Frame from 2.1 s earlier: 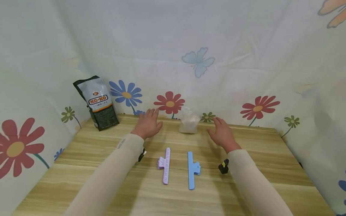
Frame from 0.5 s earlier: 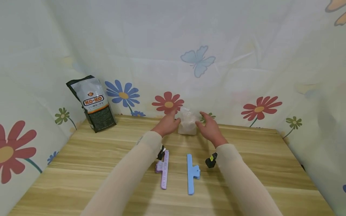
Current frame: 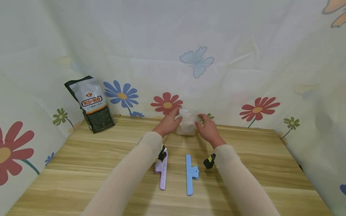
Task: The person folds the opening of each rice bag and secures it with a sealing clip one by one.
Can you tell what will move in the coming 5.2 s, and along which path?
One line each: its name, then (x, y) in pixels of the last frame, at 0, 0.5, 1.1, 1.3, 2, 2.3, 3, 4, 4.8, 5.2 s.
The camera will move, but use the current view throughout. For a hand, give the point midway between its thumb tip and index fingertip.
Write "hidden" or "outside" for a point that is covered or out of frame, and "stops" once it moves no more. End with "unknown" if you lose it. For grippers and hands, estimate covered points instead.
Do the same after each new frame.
small clear bag of rice: (187, 124) (187, 125) (188, 125) (186, 127) (179, 130) (175, 131) (166, 132) (158, 135) stops
left hand: (178, 112) (179, 115) (180, 113) (179, 113) (172, 114) (167, 114) (156, 114) (148, 117) (148, 116) (149, 120)
right hand: (193, 118) (194, 119) (194, 120) (193, 120) (187, 122) (182, 122) (173, 123) (165, 127) stops

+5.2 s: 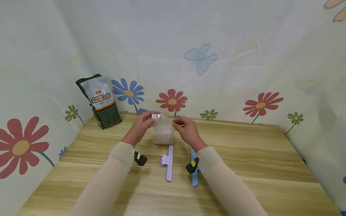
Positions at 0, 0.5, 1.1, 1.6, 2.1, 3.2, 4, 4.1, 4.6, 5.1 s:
left hand: (155, 116) (155, 118) (156, 119) (154, 120) (151, 123) (153, 125) stops
right hand: (169, 123) (169, 122) (169, 123) (170, 124) (170, 126) (168, 125) (168, 125) (168, 125) (169, 126) (175, 127)

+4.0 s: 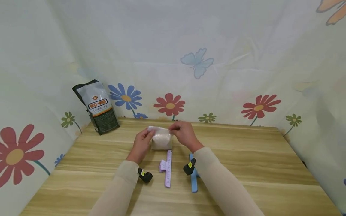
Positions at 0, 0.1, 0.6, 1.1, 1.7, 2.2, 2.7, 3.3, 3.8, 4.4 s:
right hand: (166, 129) (166, 129) (168, 130) (174, 132) (184, 133) (187, 139) (190, 151) (192, 159) (193, 166) (192, 163)

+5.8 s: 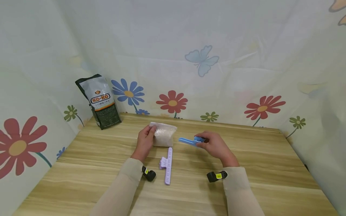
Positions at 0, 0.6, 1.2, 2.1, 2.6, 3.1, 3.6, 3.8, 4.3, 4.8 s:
blue sealing clip: (193, 142) (193, 140) (192, 136) (188, 131) (187, 130) (184, 130) (180, 129) (178, 128) (176, 127) (172, 127)
right hand: (191, 140) (192, 139) (190, 135) (188, 129) (186, 128) (183, 127) (179, 126) (178, 126) (175, 125) (172, 125)

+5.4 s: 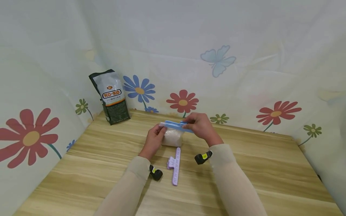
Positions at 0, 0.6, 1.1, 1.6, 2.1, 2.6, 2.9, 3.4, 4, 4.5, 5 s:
blue sealing clip: (179, 126) (176, 125) (174, 125) (172, 125) (172, 124) (172, 124) (172, 124) (173, 123) (175, 123) (175, 124) (176, 120)
right hand: (179, 124) (176, 124) (173, 124) (171, 123) (171, 123) (171, 123) (170, 123) (173, 121) (179, 129) (173, 136) (174, 132)

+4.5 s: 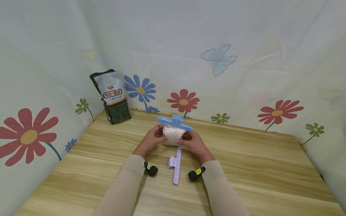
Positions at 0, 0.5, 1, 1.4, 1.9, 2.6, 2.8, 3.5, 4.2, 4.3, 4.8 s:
blue sealing clip: (176, 123) (178, 118) (179, 115) (180, 116) (181, 118) (178, 117) (178, 118) (176, 120) stops
left hand: (164, 130) (164, 127) (164, 126) (164, 127) (164, 126) (163, 126) (161, 126) (147, 119) (128, 112) (125, 112) (115, 110)
right hand: (173, 135) (175, 132) (178, 131) (178, 132) (176, 133) (176, 132) (177, 131) (172, 120) (161, 113) (159, 112) (150, 110)

